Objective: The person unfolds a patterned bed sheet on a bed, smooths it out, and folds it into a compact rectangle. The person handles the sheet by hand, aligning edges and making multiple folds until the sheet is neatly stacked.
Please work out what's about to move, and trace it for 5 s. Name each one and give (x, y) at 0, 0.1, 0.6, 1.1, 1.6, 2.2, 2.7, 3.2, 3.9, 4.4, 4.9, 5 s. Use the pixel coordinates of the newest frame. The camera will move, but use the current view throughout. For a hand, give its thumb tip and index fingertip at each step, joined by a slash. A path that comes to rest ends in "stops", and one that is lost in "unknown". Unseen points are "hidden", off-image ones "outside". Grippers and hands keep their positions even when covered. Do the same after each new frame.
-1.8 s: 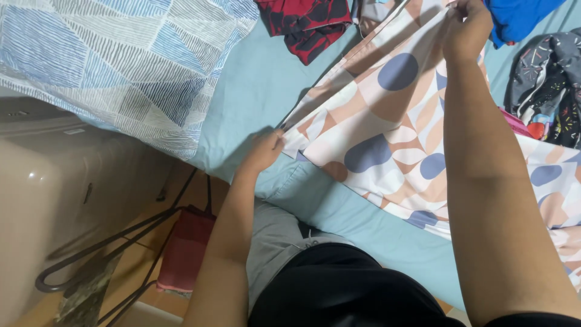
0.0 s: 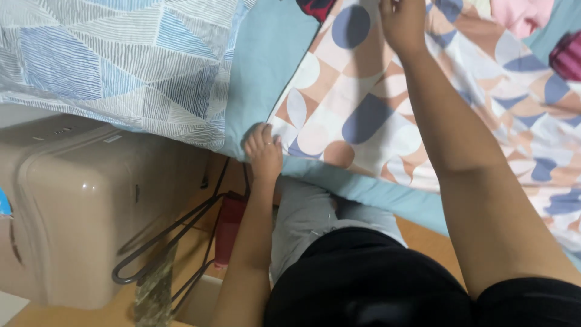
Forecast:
peach and blue geometric bed sheet: (399, 118) (466, 122) (479, 160) (498, 171) (477, 139) (522, 132) (500, 169) (497, 161) (519, 155) (525, 160) (521, 148) (512, 144)
left hand: (280, 138)/(269, 125) (289, 138)/(281, 123) (377, 169)/(387, 155) (425, 222)/(428, 218) (408, 173)/(416, 164) (419, 183)/(426, 178) (409, 199)/(411, 191) (389, 190)/(394, 185) (483, 221)/(511, 213) (517, 221)/(520, 216) (547, 224)/(559, 209) (544, 219)/(551, 204)

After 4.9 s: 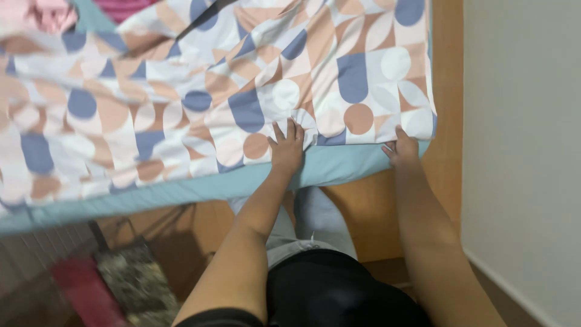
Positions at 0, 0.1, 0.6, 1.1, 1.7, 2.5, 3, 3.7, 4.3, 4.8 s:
peach and blue geometric bed sheet: (209, 95) (202, 97) (220, 101) (251, 97) (313, 87) (301, 78) (323, 63) (351, 48) (350, 66) (362, 56)
left hand: (297, 143)/(297, 123) (297, 139)/(295, 122) (300, 146)/(295, 122) (336, 148)/(312, 118) (446, 105)/(413, 89) outside outside outside outside outside
right hand: (398, 124)/(392, 127) (404, 121)/(399, 125) (429, 119)/(430, 123) (428, 123)/(425, 126) (535, 49)/(530, 49) outside outside outside unknown

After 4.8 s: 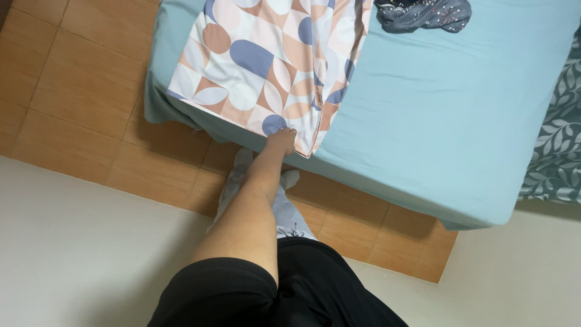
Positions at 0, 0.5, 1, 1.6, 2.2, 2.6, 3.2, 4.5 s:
peach and blue geometric bed sheet: (277, 59) (282, 65) (287, 57) (290, 45) (293, 34) (302, 7) outside outside
left hand: (289, 145)/(294, 134) (307, 133)/(311, 126) (338, 90)/(336, 77) (343, 78)/(342, 74) (338, 75)/(345, 69) (343, 60)/(343, 61) (351, 28)/(350, 30) unknown

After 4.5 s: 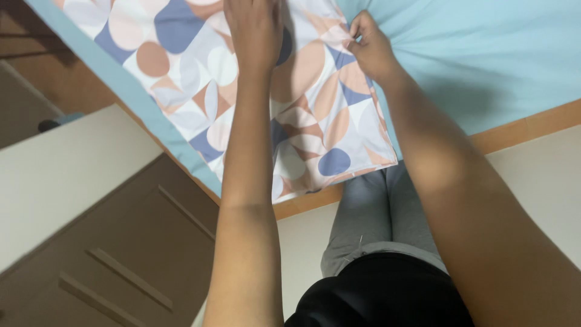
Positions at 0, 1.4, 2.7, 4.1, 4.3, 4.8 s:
peach and blue geometric bed sheet: (218, 68) (264, 100) (236, 100) outside outside outside
right hand: (342, 43)/(355, 36) (371, 139)/(390, 126) (178, 103)/(180, 86) (177, 119)/(181, 114) (216, 128)/(223, 130) (268, 168)/(282, 182)

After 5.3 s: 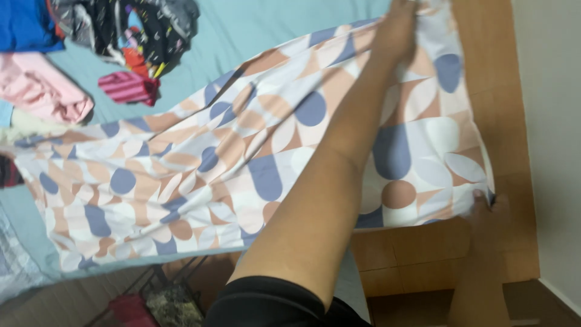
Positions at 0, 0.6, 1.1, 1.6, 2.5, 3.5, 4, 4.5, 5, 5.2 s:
peach and blue geometric bed sheet: (254, 159) (259, 161) (241, 169) (257, 168) (253, 165) (237, 172) (274, 174) (243, 160) (235, 164) (235, 164)
left hand: (406, 20)/(411, 6) (158, 140)/(154, 134) (112, 126)/(109, 125) (166, 149)/(161, 139) (116, 126)/(106, 129) (261, 122)/(254, 97) (267, 118)/(259, 92) (256, 105)/(249, 79) (50, 200)/(40, 193) (37, 215)/(20, 211)
right hand: (475, 189)/(484, 201) (270, 143)/(270, 138) (192, 145)/(187, 135) (240, 115)/(229, 101) (237, 87)/(231, 83) (358, 73)/(390, 55) unknown

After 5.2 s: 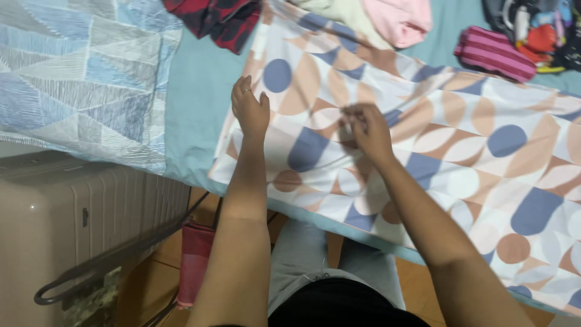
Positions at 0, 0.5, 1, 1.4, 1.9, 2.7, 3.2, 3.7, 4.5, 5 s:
peach and blue geometric bed sheet: (413, 159) (406, 143) (408, 141) (435, 137) (408, 148) (423, 135) (427, 110) (423, 113) (416, 105) (419, 115)
left hand: (261, 95)/(249, 78) (266, 119)/(251, 105) (256, 134)/(250, 135) (240, 132)/(234, 140) (243, 150)/(231, 145) (231, 122)/(223, 116) (247, 56)/(246, 55) (263, 65)/(252, 55) (266, 70)/(251, 71) (250, 90)/(240, 92)
right hand: (352, 119)/(351, 109) (310, 34)/(313, 16) (290, 8)/outside (265, 13)/(262, 4) (326, 169)/(326, 162) (331, 155)/(326, 152) (345, 61)/(347, 64) (314, 52)/(317, 44) (301, 78)/(307, 50) (347, 123)/(337, 109)

